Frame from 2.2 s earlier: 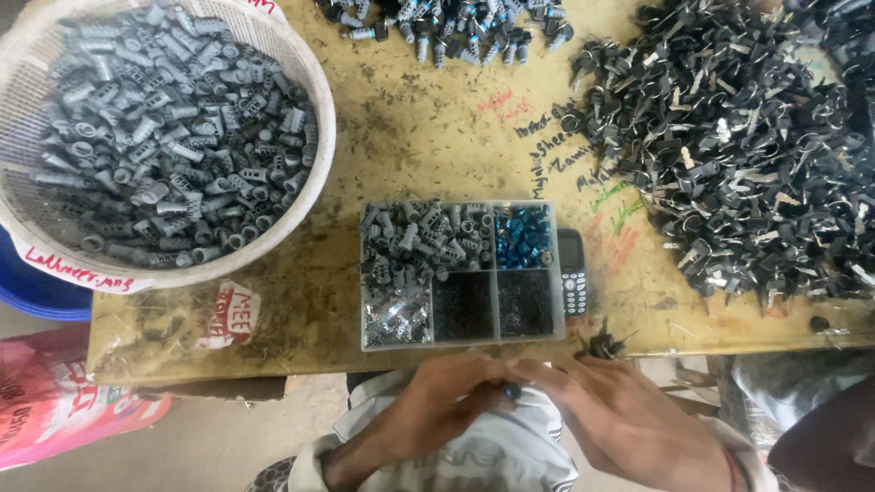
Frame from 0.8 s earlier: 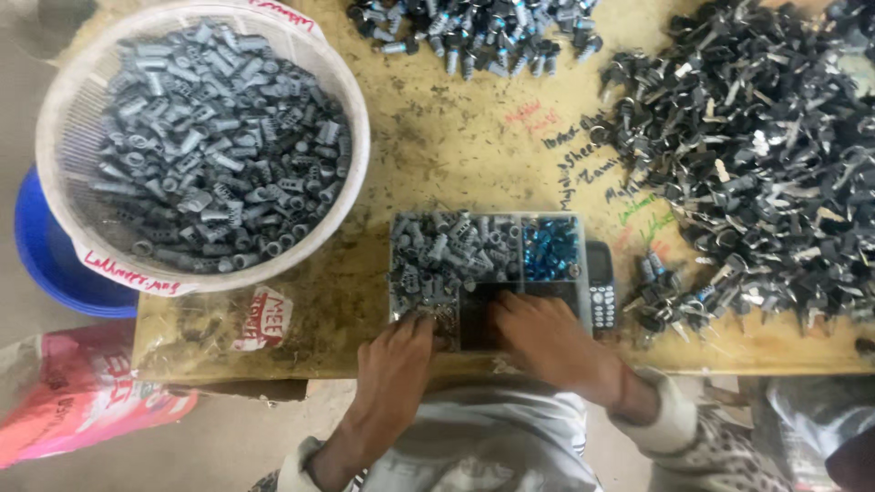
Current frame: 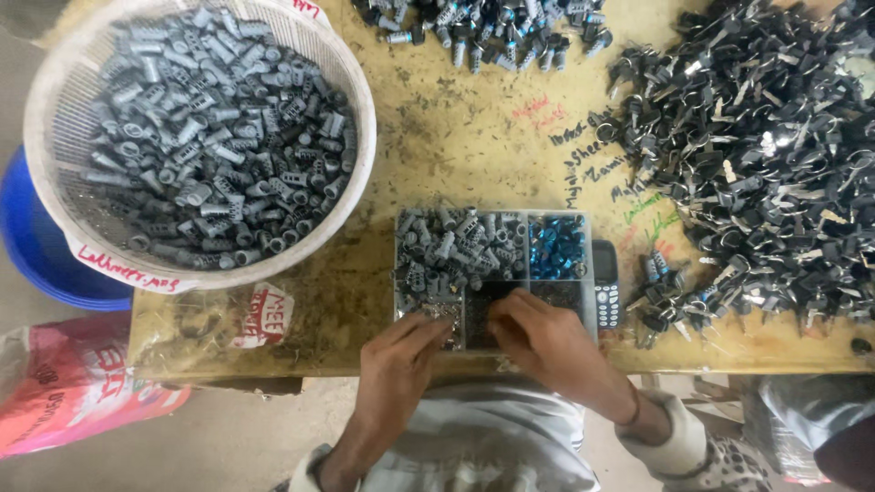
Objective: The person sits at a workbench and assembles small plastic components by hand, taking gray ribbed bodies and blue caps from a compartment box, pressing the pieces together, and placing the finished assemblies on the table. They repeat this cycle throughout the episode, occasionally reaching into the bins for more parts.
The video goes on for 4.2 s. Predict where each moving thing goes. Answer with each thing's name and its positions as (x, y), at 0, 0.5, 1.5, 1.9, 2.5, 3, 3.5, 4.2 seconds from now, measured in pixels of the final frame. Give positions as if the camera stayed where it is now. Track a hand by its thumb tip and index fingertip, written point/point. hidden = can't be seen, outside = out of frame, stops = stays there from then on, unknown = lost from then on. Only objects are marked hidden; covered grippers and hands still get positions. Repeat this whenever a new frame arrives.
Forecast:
small silver metal plate: hidden hidden hidden hidden hidden (435, 325) (433, 338) (511, 361)
left hand: (437, 339)/(447, 320) (496, 338)/(497, 328) (429, 342)/(432, 324) (430, 342)/(424, 331) (434, 337)/(434, 330) (433, 337)/(435, 323) (433, 341)/(429, 325) (490, 364)/(491, 340)
right hand: (500, 331)/(501, 318) (534, 323)/(531, 317) (535, 325)/(532, 326) (523, 333)/(523, 330) (533, 337)/(532, 333) (522, 339)/(522, 334) (516, 341)/(515, 337) (522, 358)/(515, 358)

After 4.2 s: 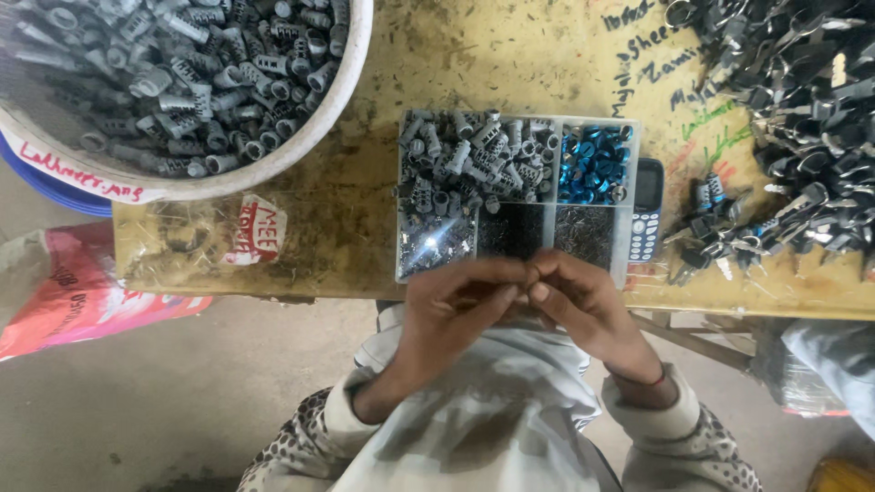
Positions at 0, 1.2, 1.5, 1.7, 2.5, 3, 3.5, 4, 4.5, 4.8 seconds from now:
small silver metal plate: (524, 291) (529, 281) (532, 285) (526, 285) (545, 291) (523, 290) (517, 281) (495, 282) (513, 283) (516, 277)
left hand: (499, 293)/(502, 267) (518, 289)/(518, 272) (522, 292)/(526, 280) (514, 281)/(517, 270) (530, 290)/(531, 280) (509, 289)/(514, 281) (501, 285)/(503, 274) (497, 290)/(497, 283) (509, 285)/(511, 281) (512, 283)/(509, 280)
right hand: (536, 289)/(529, 287) (551, 284)/(546, 270) (540, 287)/(532, 261) (556, 281)/(545, 256) (567, 288)/(568, 276) (536, 293)/(535, 292) (529, 288)/(531, 274) (566, 234)/(558, 219) (573, 187)/(573, 164) (542, 276)/(532, 244)

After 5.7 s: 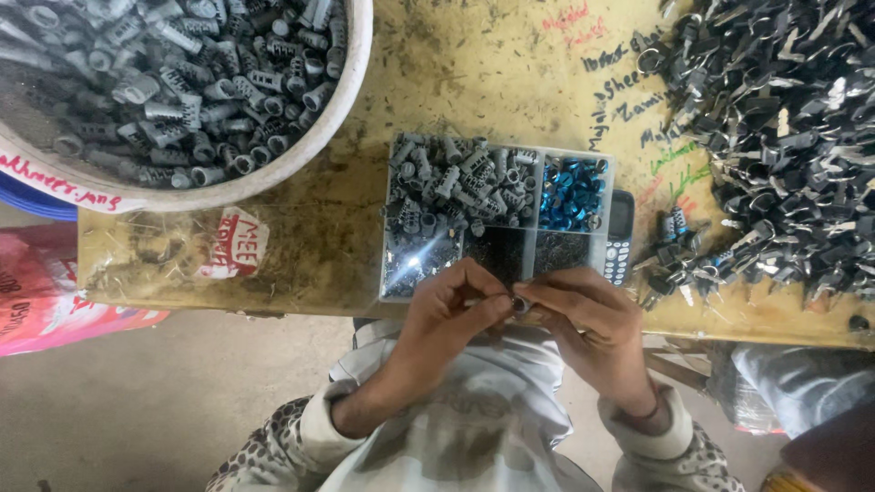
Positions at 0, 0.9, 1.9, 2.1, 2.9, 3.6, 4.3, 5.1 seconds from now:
bunch of black keys with lock cylinders: (680, 261) (680, 261) (680, 261) (680, 261) (680, 261) (637, 318) (739, 288) (692, 264)
gray ribbed lock cylinder: (520, 305) (510, 315) (529, 308) (530, 312) (506, 323) (555, 333) (737, 264) hidden
blue cap: hidden (571, 185) (539, 304) (540, 311) (518, 321) (561, 334) (724, 258) hidden
left hand: (504, 304)/(503, 300) (504, 319)/(512, 315) (505, 322)/(516, 311) (510, 333)/(517, 320) (509, 322)/(519, 306) (542, 346)/(563, 316) (477, 288)/(480, 271) (441, 284)/(440, 269)
right hand: (534, 309)/(524, 286) (571, 198)/(572, 189) (558, 319)/(552, 294) (565, 325)/(551, 299) (610, 306)/(610, 276) (613, 336)/(624, 314) (725, 260)/(732, 227) (505, 287)/(504, 265)

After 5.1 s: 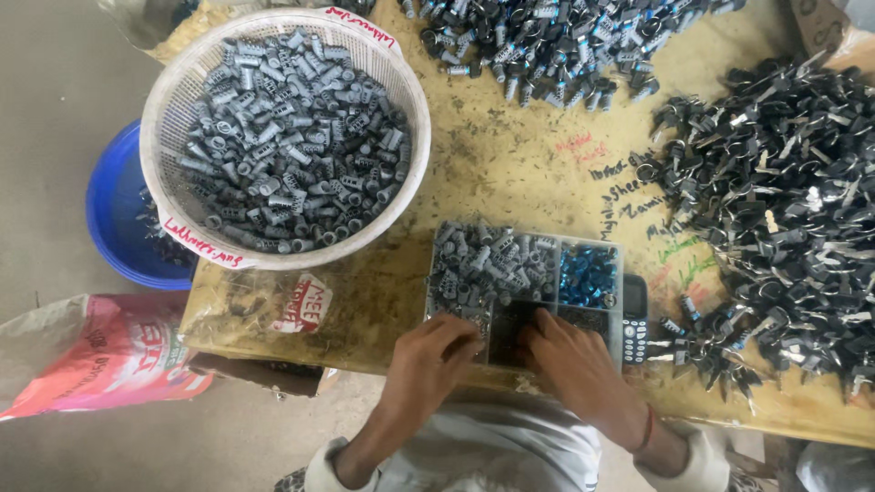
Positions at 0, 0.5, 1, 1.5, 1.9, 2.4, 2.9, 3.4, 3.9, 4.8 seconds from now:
small silver metal plate: hidden (494, 340) (513, 337) (536, 350) (538, 362) (522, 372) (509, 358) (513, 362) (536, 385) (518, 395)
left hand: (472, 347)/(472, 333) (488, 347)/(490, 326) (499, 342)/(508, 332) (525, 352)/(530, 336) (525, 362)/(533, 345) (507, 375)/(514, 363) (504, 361)/(508, 355) (505, 364)/(509, 356) (529, 385)/(533, 377) (511, 400)/(516, 393)
right hand: (532, 359)/(530, 338) (534, 351)/(528, 339) (542, 347)/(538, 349) (546, 354)/(539, 357) (548, 362)/(540, 364) (534, 381)/(540, 363) (584, 353)/(588, 348) (595, 346)/(593, 335) (543, 404)/(548, 394) (536, 398)/(531, 371)

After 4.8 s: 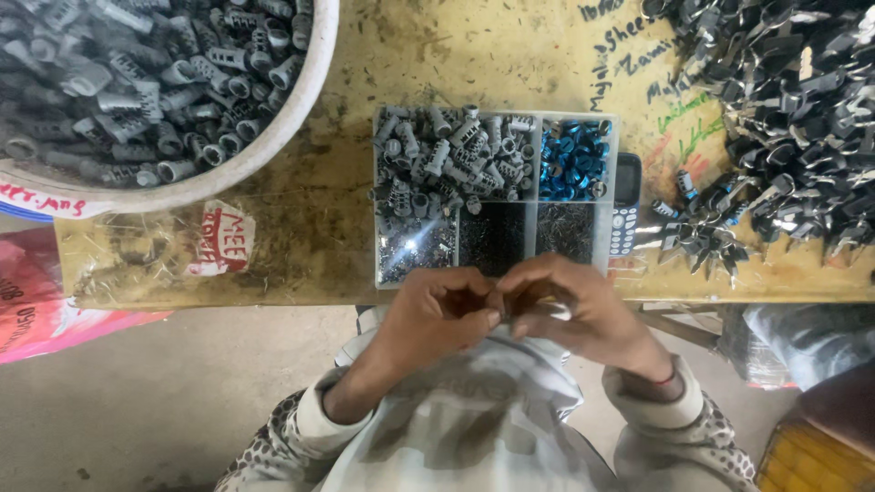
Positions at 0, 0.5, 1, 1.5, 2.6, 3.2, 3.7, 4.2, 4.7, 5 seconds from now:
bunch of black keys with lock cylinders: (706, 224) (706, 224) (706, 224) (706, 224) (706, 224) (706, 224) (706, 224) (703, 214) (684, 295) (639, 294)
gray ribbed lock cylinder: hidden (516, 271) (509, 295) (505, 294) (520, 293) (531, 287) (520, 299) (504, 300) (558, 324) (548, 323)
blue cap: hidden hidden hidden hidden (577, 176) (543, 285) (526, 295) (515, 298) (567, 324) (556, 326)
small silver metal plate: (499, 313) (491, 294) (500, 300) hidden hidden hidden hidden hidden hidden hidden
left hand: (491, 318)/(496, 310) (482, 299)/(487, 293) (495, 306)/(489, 300) (502, 303)/(499, 295) (509, 301)/(518, 290) (513, 303)/(518, 294) (513, 332)/(527, 296) (517, 308)/(516, 285) (558, 331)/(573, 305) (542, 339)/(555, 309)
right hand: (520, 315)/(512, 287) (521, 274)/(521, 244) (528, 298)/(513, 271) (532, 305)/(515, 288) (586, 179)/(592, 167) (562, 301)/(544, 273) (534, 305)/(540, 285) (656, 253)/(658, 237) (682, 321)/(681, 315) (594, 331)/(572, 298)

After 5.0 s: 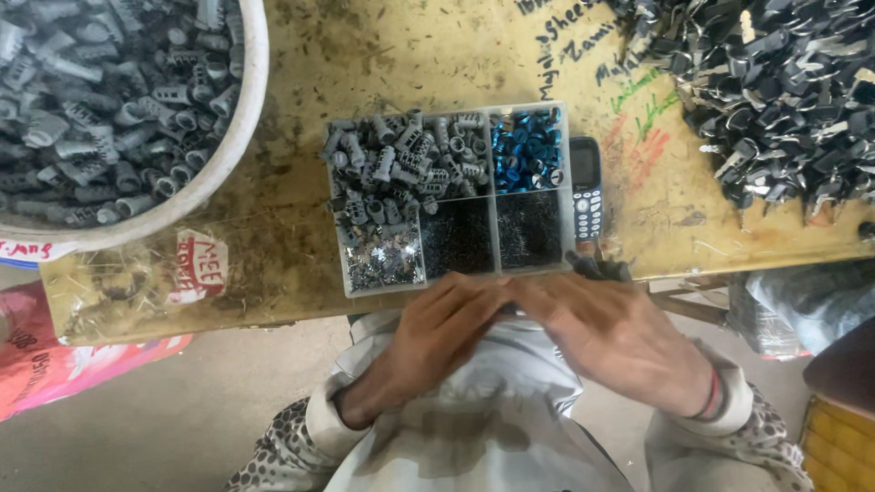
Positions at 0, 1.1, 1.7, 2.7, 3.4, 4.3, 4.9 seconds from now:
bunch of black keys with lock cylinders: (599, 269) (683, 197) stops
small silver metal plate: hidden hidden (390, 260) (467, 261) (456, 283) (485, 269) (533, 258)
left hand: (505, 324)/(510, 292) (400, 269)/(390, 268) (395, 275)/(382, 262) (450, 274)/(457, 258) (443, 288)/(449, 278) (473, 275)/(479, 267) (524, 260)/(528, 253)
right hand: (556, 311)/(524, 279) (473, 265)/(467, 239) (474, 245)/(473, 241) (481, 262)/(462, 269) (498, 269)/(491, 256) (498, 276)/(501, 271) (547, 257)/(556, 233)

